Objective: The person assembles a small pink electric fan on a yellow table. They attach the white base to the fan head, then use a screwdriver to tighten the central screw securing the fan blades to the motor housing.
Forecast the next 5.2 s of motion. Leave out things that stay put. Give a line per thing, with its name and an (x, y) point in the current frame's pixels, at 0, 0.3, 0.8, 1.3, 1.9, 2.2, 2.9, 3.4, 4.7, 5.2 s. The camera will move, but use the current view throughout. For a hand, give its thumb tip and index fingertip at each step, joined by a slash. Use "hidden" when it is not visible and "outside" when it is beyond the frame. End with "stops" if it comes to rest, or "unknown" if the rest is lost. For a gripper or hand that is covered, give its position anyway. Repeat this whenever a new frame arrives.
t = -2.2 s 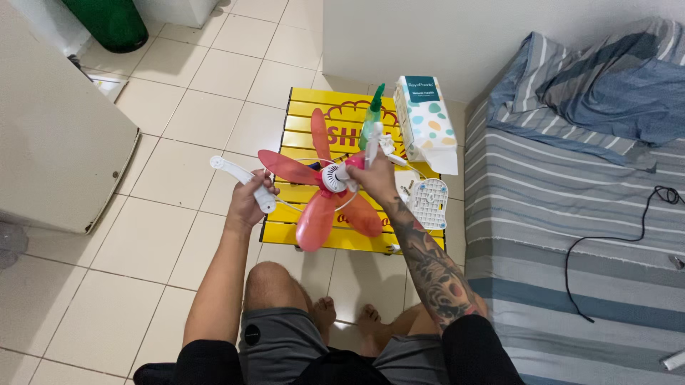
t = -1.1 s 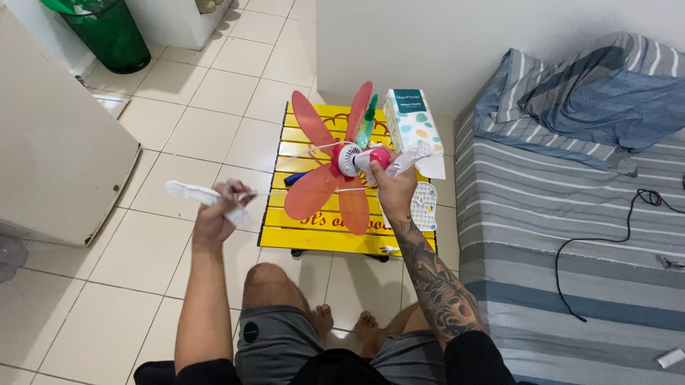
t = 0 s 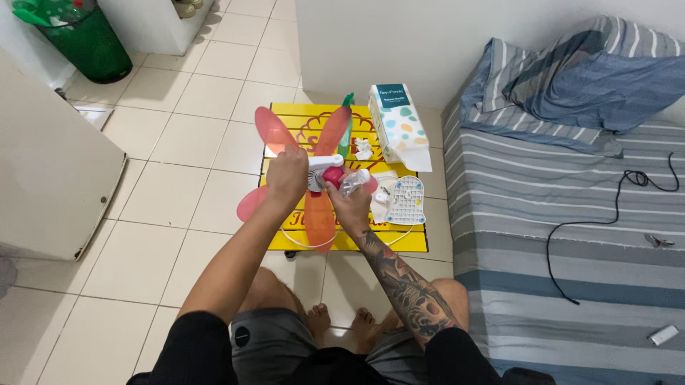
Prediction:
pink five-blade fan head with cord: (319, 176) (323, 177) (328, 181) (327, 190) (330, 191) (327, 193) (327, 193) (328, 190) (313, 180) (320, 182)
white plastic fan arm half: (312, 163) (316, 161) (307, 123) (325, 134) (311, 144) (325, 143) (310, 174) (336, 187) (320, 177) (331, 177)
white plastic fan arm half: (354, 181) (356, 183) (355, 184) (344, 177) (361, 166) (360, 164) (368, 192) (445, 183) (436, 200) (424, 206)
green spray bottle: (345, 130) (345, 130) (345, 130) (313, 114) (311, 133) stops
left hand: (297, 170)/(298, 159) (302, 168)/(301, 163) (314, 136)/(311, 139) (339, 149)/(343, 148) (323, 156)/(328, 150) (337, 154)/(341, 149) (313, 181)/(312, 172) (336, 198)/(337, 168) (324, 182)/(317, 162) (331, 182)/(324, 163)
right hand: (327, 183)/(338, 178) (329, 185)/(338, 171) (332, 189)/(343, 170) (327, 187)/(340, 177) (348, 173)/(363, 169) (345, 188)/(349, 182) (362, 205)/(369, 201) (430, 196)/(438, 196) (420, 222)/(428, 213) (410, 229)/(427, 217)

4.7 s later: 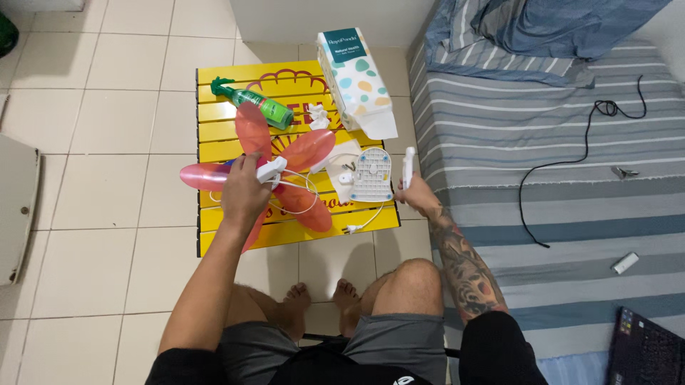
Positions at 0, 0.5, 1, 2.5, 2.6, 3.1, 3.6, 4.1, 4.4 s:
pink five-blade fan head with cord: (261, 173) (270, 174) (274, 175) (191, 168) (185, 170) (195, 151) (203, 158) (239, 179) (236, 174)
white plastic fan arm half: (268, 171) (281, 168) (286, 168) (195, 165) (189, 168) (208, 192) (213, 210) (242, 223) (259, 241)
white plastic fan arm half: (408, 169) (395, 177) (410, 168) (417, 218) (394, 246) (307, 300) (312, 239) (331, 173) (287, 152)
left hand: (273, 176)/(260, 153) (282, 175)/(270, 152) (283, 176)/(274, 154) (205, 165)/(174, 143) (201, 169)/(168, 148) (216, 171)/(185, 156) (225, 184)/(194, 170) (253, 201)/(230, 187) (248, 213)/(252, 197)
right hand: (392, 196)/(401, 184) (382, 205)/(400, 188) (397, 188)/(404, 184) (390, 258)/(372, 235) (377, 292)/(360, 275) (325, 313)/(310, 311) (315, 250)/(308, 243) (309, 175)/(320, 171) (268, 172)/(275, 172)

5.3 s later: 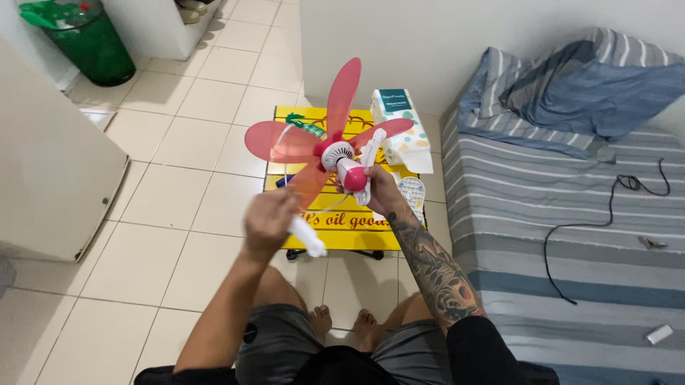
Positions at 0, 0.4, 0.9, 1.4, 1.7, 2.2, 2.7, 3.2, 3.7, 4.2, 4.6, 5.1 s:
pink five-blade fan head with cord: (338, 157) (359, 141) (355, 140) (335, 163) (326, 173) (319, 182) stops
white plastic fan arm half: (303, 233) (244, 207) (305, 215) (323, 205) (313, 207) (312, 213) (318, 216) (320, 216) (325, 215) (318, 219) (323, 218) (327, 220)
white plastic fan arm half: (368, 164) (393, 150) (390, 149) (361, 163) (348, 169) (339, 180) (338, 184) (339, 215) (335, 215) stops
left hand: (293, 203)/(296, 195) (229, 208)/(235, 200) (314, 236)/(301, 212) (330, 197)/(324, 191) (319, 197)/(317, 181) (317, 200)/(318, 194) (323, 200)/(325, 195) (323, 202)/(326, 200) (325, 203)/(326, 200) (322, 207)/(326, 203) (325, 206)/(329, 204) (328, 208)/(331, 203)
right hand: (366, 170)/(344, 162) (395, 155)/(367, 145) (391, 149)/(357, 144) (356, 156)/(341, 157) (339, 162)/(324, 169) (331, 173)/(320, 179) (333, 176)/(322, 186) (336, 209)/(332, 216) (331, 213)/(331, 205) (336, 211)/(333, 209) (335, 214)/(333, 210) (331, 214)/(330, 213)

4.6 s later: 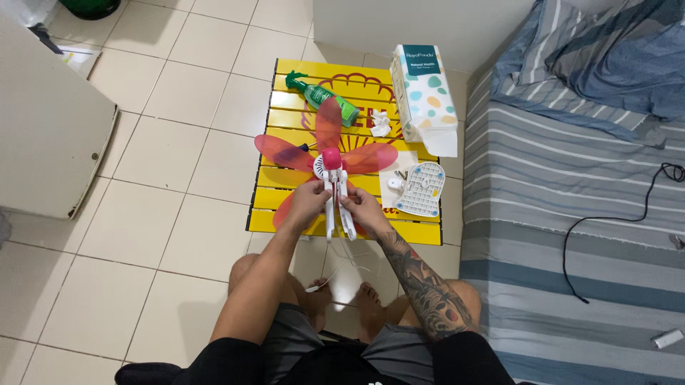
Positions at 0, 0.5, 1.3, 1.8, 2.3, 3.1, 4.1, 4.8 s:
white plastic fan arm half: (345, 203) (341, 205) (343, 203) (344, 206) (345, 206) (346, 206) (354, 201) (357, 197)
right hand: (342, 199)/(340, 192) (337, 200)/(337, 197) (340, 197)/(339, 195) (341, 197)/(338, 201) (341, 200)/(338, 200) (345, 198)/(340, 199) (354, 192)/(346, 194) (361, 185)/(351, 186)

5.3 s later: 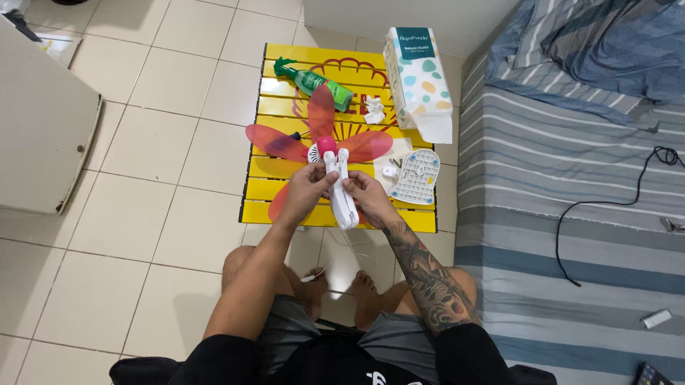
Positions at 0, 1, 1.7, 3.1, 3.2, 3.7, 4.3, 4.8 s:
white plastic fan arm half: (336, 190) (332, 172) (335, 185) (337, 184) (334, 184) (332, 199) (334, 202) (337, 201)
left hand: (335, 174)/(332, 163) (337, 188)/(342, 176) (337, 198)/(332, 184) (338, 191)/(335, 177) (337, 191)/(331, 168) (339, 188)/(334, 189) (334, 174)/(336, 191) (331, 172)/(335, 190)
right hand: (347, 180)/(342, 176) (346, 186)/(344, 176) (347, 181)/(342, 180) (347, 187)/(344, 177) (346, 190)/(343, 178) (340, 201)/(338, 196) (344, 189)/(340, 195) (349, 184)/(339, 194)

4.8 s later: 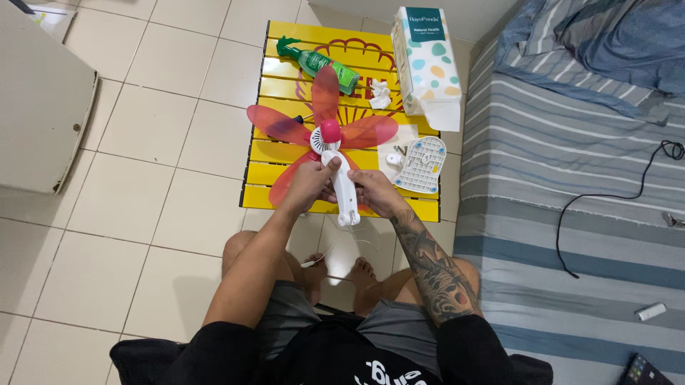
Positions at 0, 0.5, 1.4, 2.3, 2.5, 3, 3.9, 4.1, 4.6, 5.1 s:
white plastic fan arm half: (340, 189) (339, 187) (338, 190) (328, 182) (329, 182) (328, 184) stops
left hand: (335, 159)/(338, 177) (340, 166)/(340, 174) (345, 174)/(340, 180) (333, 166)/(331, 167) (331, 163)/(334, 170) (325, 161)/(335, 168) (335, 197)/(337, 177) (340, 195)/(339, 174) (343, 194)/(334, 172) (336, 177)/(328, 165)
right hand: (353, 172)/(343, 182) (349, 176)/(341, 180) (349, 184)/(343, 184) (345, 178)/(340, 175) stops

